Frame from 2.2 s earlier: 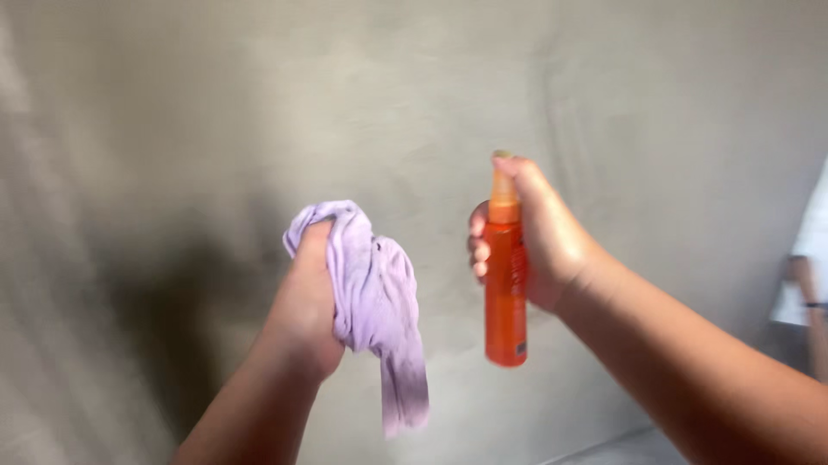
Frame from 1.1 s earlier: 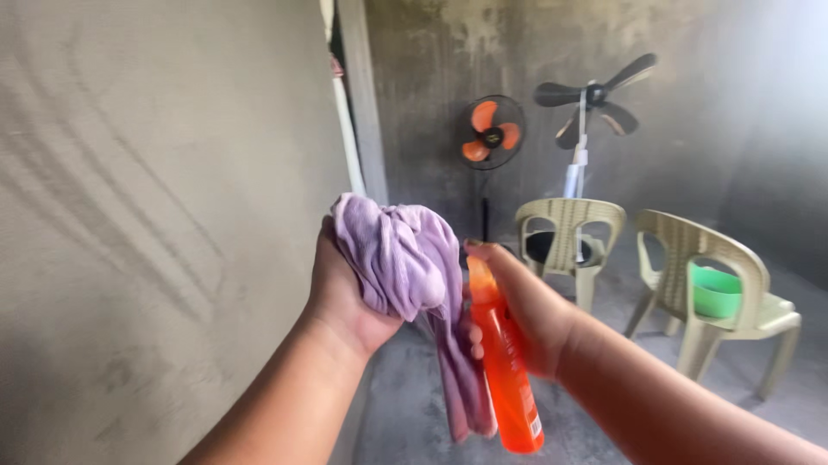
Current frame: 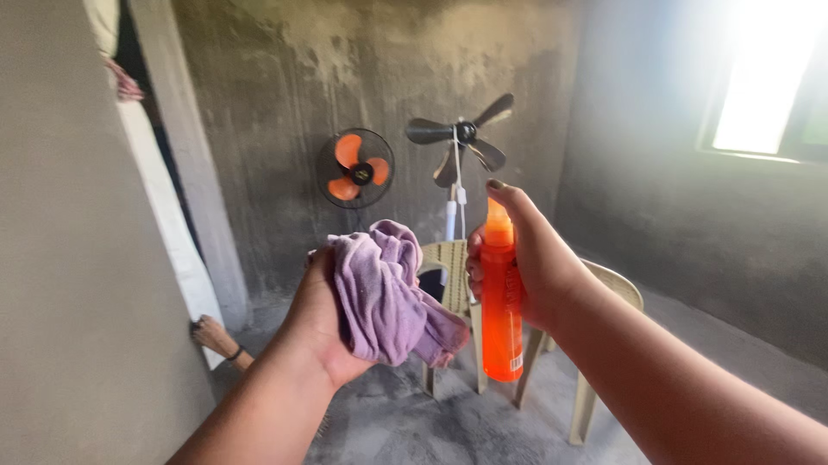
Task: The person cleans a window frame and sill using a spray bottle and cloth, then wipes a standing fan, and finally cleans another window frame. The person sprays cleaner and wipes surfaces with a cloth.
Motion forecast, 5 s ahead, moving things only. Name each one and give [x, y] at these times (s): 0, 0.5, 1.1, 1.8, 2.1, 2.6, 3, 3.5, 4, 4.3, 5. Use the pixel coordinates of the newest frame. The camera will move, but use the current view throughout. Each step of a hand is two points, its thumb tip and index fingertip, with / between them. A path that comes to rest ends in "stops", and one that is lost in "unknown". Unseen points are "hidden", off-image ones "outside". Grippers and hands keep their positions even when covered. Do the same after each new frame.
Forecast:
purple cloth: [386, 294] [423, 286] [430, 298] [442, 314] [494, 285] [446, 299] [338, 284] [308, 235] [360, 200] [388, 178] [429, 145]
orange spray bottle: [501, 292] [555, 302] [576, 325] [588, 329] [621, 327] [589, 327] [463, 279] [394, 235] [432, 190] [448, 174] [458, 178]
left hand: [338, 234]/[388, 244] [395, 227]/[436, 236] [402, 230]/[448, 248] [416, 230]/[465, 261] [474, 211]/[522, 247] [424, 248]/[463, 254] [299, 245]/[337, 250] [283, 198]/[315, 207] [338, 170]/[369, 178] [369, 151]/[396, 162] [433, 138]/[431, 136]
right hand: [491, 187]/[477, 248] [563, 193]/[547, 253] [591, 207]/[572, 274] [605, 207]/[581, 278] [638, 206]/[613, 273] [603, 215]/[583, 276] [468, 195]/[455, 241] [409, 167]/[396, 204] [447, 138]/[434, 166] [458, 130]/[450, 146] [454, 146]/[456, 154]

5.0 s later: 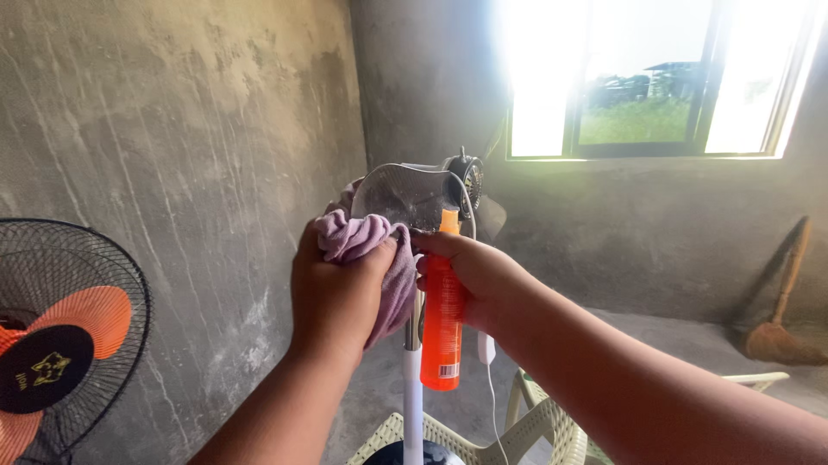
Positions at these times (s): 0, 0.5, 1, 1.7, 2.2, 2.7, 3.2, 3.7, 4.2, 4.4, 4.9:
purple cloth: [373, 252] [368, 171] [414, 262] [313, 183] [152, 438] outside outside outside outside outside outside
orange spray bottle: [442, 304] [454, 295] [464, 294] [450, 298] [403, 352] [132, 445] [13, 379] [103, 291] [109, 283] [116, 286] [123, 286]
left hand: [388, 236]/[365, 223] [387, 173]/[360, 146] [431, 246]/[399, 234] [287, 142]/[297, 144] [43, 411]/[120, 374] outside outside outside outside outside outside
right hand: [414, 234]/[416, 248] [421, 226]/[429, 239] [438, 222]/[429, 238] [436, 214]/[437, 236] [434, 244]/[386, 285] [135, 302]/[104, 379] outside [17, 303]/[36, 252] [14, 300]/[43, 255] [22, 302]/[51, 263] [36, 300]/[64, 259]

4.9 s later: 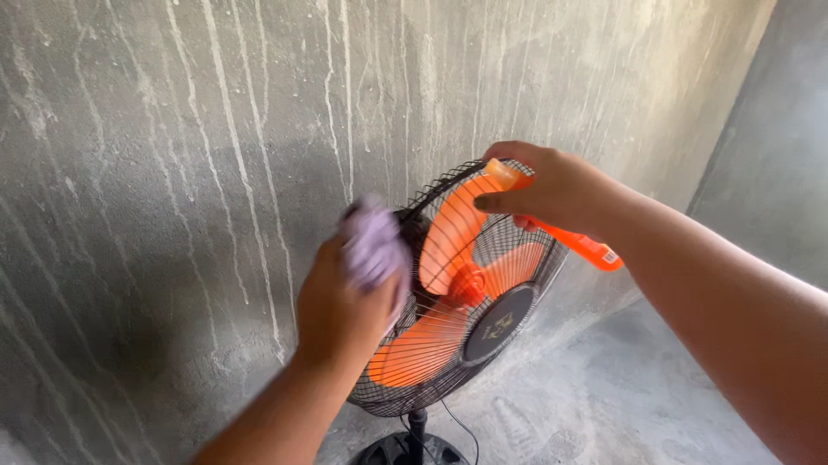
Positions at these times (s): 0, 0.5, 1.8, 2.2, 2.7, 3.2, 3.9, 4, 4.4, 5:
purple cloth: [374, 252] [366, 282] [355, 365] [368, 310] [419, 228] [434, 204] [447, 197] [449, 202] [479, 186] [473, 331]
orange spray bottle: [554, 220] [548, 219] [553, 220] [564, 219] [560, 231] [564, 242] [545, 251] [542, 255] [540, 273] [555, 305]
left hand: [392, 249]/[381, 222] [375, 305]/[360, 272] [412, 353]/[388, 315] [403, 305]/[371, 268] [440, 187]/[421, 204] [445, 147]/[434, 157] [471, 152]/[464, 141] [481, 158]/[478, 151] [478, 220]/[489, 165] [461, 363]/[471, 310]
right hand: [474, 207]/[486, 164] [469, 207]/[480, 165] [476, 207]/[489, 163] [479, 201]/[500, 150] [506, 198]/[495, 154] [501, 214]/[502, 150] [493, 222]/[475, 176] [488, 223]/[469, 195] [490, 246]/[479, 229] [532, 238]/[518, 241]

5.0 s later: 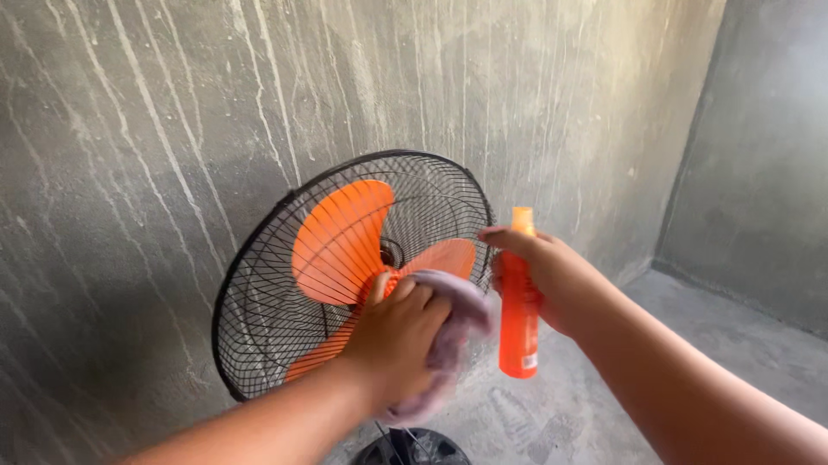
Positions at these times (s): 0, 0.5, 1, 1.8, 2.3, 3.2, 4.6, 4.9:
purple cloth: [446, 329] [311, 349] [402, 394] [507, 372] [580, 279] [501, 351] [508, 328] [481, 392]
orange spray bottle: [519, 297] [493, 371] [484, 382] [454, 349] [452, 349] [411, 250] [394, 242] [399, 244]
left hand: [438, 362]/[443, 309] [313, 295]/[305, 289] [407, 364]/[400, 359] [468, 320]/[485, 302] [483, 326]/[502, 301] [445, 234]/[434, 222] [432, 224]/[423, 213] [437, 218]/[420, 199]
right hand: [490, 233]/[480, 237] [483, 278]/[478, 326] [477, 286]/[467, 313] [465, 259]/[441, 248] [601, 246]/[600, 243] [504, 324]/[512, 320] [498, 314]/[503, 276] [470, 372]/[482, 376]

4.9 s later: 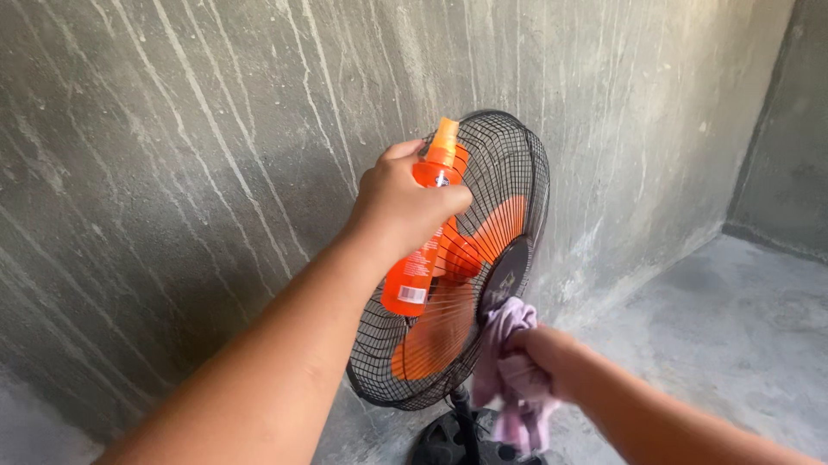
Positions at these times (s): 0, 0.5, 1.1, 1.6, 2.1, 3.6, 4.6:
purple cloth: [511, 368] [510, 353] [544, 303] [505, 386] [492, 285] [530, 237] [519, 210]
orange spray bottle: [423, 222] [415, 215] [421, 220] [415, 215] [425, 229] [382, 235] [283, 282]
left hand: [462, 192]/[442, 173] [454, 191]/[440, 154] [460, 194]/[447, 175] [450, 192]/[436, 147] [465, 205]/[454, 194] [414, 203]/[406, 160] [317, 260]/[322, 244]
right hand: [499, 348]/[512, 352] [521, 294]/[488, 309] [562, 257]/[527, 255] [499, 352]/[496, 365] [479, 277]/[470, 281] [513, 230]/[515, 220] [526, 151]/[517, 161]

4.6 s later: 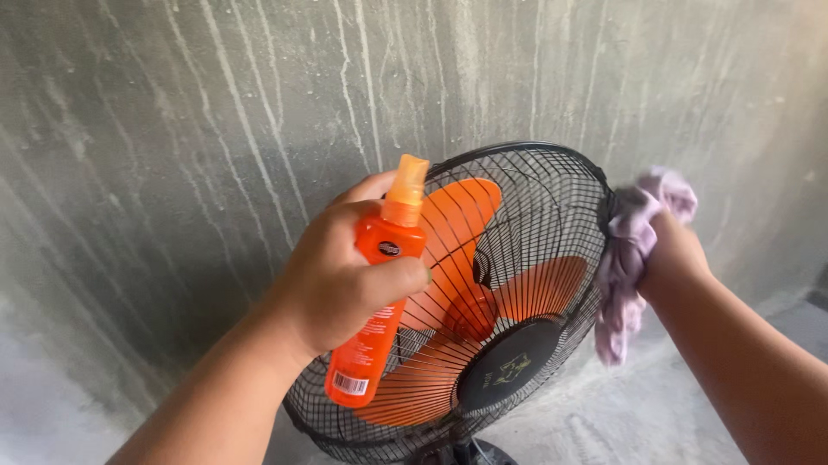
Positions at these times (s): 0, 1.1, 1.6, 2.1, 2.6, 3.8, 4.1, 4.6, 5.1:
purple cloth: [634, 245] [616, 314] [708, 237] [553, 184] [529, 198] [584, 369] [624, 297] [614, 306] [581, 371]
orange spray bottle: [378, 284] [410, 281] [377, 291] [399, 301] [411, 302] [410, 288] [419, 288] [428, 285] [439, 281]
left hand: [418, 270]/[422, 250] [456, 264]/[450, 246] [413, 274]/[403, 242] [437, 288]/[421, 249] [453, 279]/[440, 233] [446, 262]/[433, 249] [455, 261]/[439, 244] [465, 263]/[446, 245] [481, 263]/[452, 235]
right hand: [662, 180]/[644, 188] [591, 283]/[574, 296] [655, 210]/[644, 205] [565, 160]/[569, 146] [504, 160]/[512, 162] [581, 351]/[578, 335] [633, 280]/[624, 279] [632, 291]/[617, 282] [581, 346]/[567, 326]

